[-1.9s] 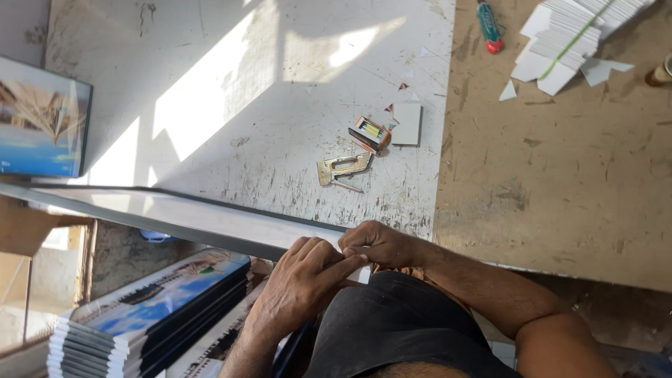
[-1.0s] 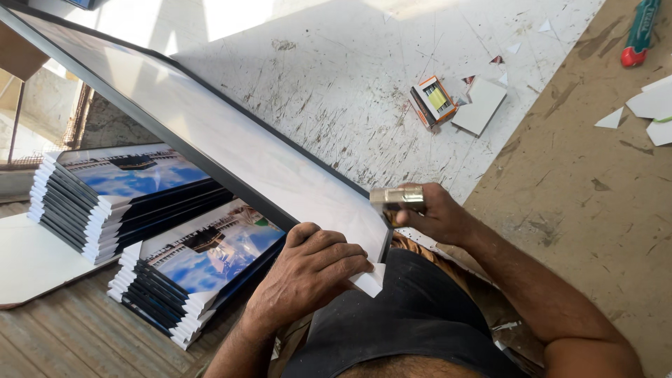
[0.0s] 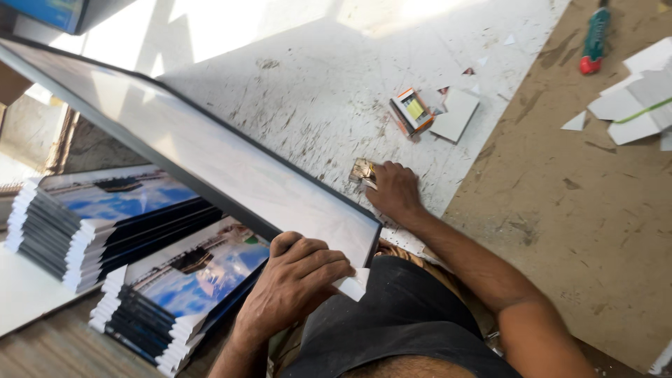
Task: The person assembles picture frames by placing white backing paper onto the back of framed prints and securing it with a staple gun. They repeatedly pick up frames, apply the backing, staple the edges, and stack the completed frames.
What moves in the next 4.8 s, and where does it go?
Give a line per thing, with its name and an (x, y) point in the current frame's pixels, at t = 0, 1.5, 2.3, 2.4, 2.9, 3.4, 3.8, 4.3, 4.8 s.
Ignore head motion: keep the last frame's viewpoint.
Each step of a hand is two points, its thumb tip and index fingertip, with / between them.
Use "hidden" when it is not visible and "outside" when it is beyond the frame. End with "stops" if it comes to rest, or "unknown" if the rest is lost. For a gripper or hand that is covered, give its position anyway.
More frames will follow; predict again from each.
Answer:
black-framed Kaaba print: (200, 152) (342, 204) (321, 220) (302, 211) (242, 195) (244, 179) (228, 182) (251, 191) (272, 192)
metal staple gun: (364, 172) (330, 182) (330, 182) (330, 182) (330, 182) (330, 182) (330, 182) (330, 182) (345, 147)
white paper corner protector: (355, 283) outside (393, 309) (360, 300) (203, 256) hidden hidden hidden hidden
white paper corner protector: hidden outside (480, 238) (396, 232) (243, 188) (247, 167) (251, 194) (228, 228) (243, 236)
left hand: (341, 296)/(350, 270) (470, 275)/(486, 263) (240, 164)/(240, 146) (251, 176)/(254, 158) (248, 203)/(231, 157) (237, 193)/(227, 165) (227, 199)/(230, 162) (225, 232)/(233, 215) (231, 237)/(255, 227)
right hand: (363, 189)/(376, 177) outside (480, 282)/(515, 267) (392, 262)/(430, 254) (254, 197)/(243, 187) (257, 193)/(252, 183) (275, 183)/(284, 190) (398, 158)/(410, 147) (416, 174)/(429, 167)

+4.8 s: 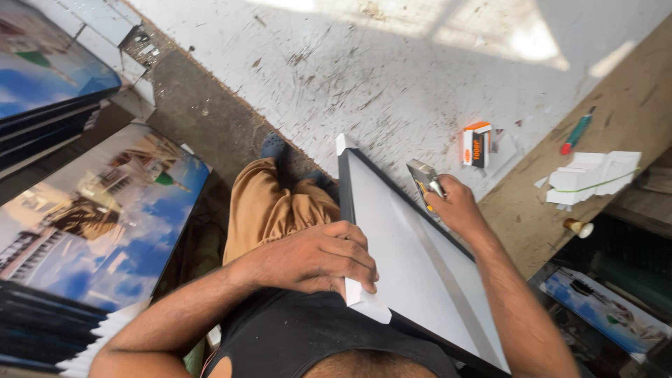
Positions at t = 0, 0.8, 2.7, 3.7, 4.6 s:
black-framed Kaaba print: (420, 262) (411, 249) (461, 371) (367, 343) (363, 335)
metal staple gun: (425, 182) (407, 272) hidden hidden hidden
white paper corner protector: (365, 301) (363, 298) (485, 357) (386, 355) (379, 366)
right hand: (426, 195)/(431, 188) (411, 274)/(411, 281) outside (352, 364)/(344, 367) (358, 347)/(356, 359)

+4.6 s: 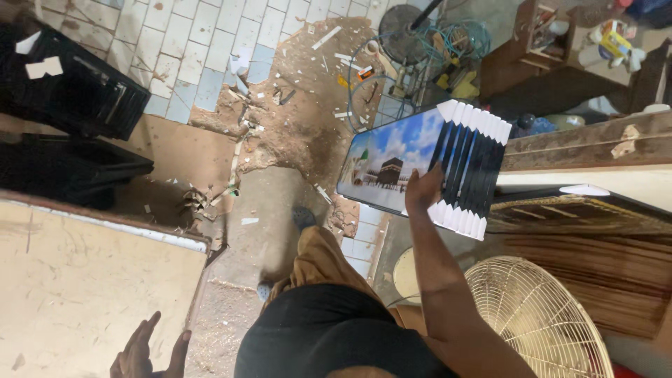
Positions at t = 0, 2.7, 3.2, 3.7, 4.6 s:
left hand: (187, 336)/(155, 318) outside outside outside outside
right hand: (412, 168)/(433, 162) outside outside outside (105, 357)/(105, 354)

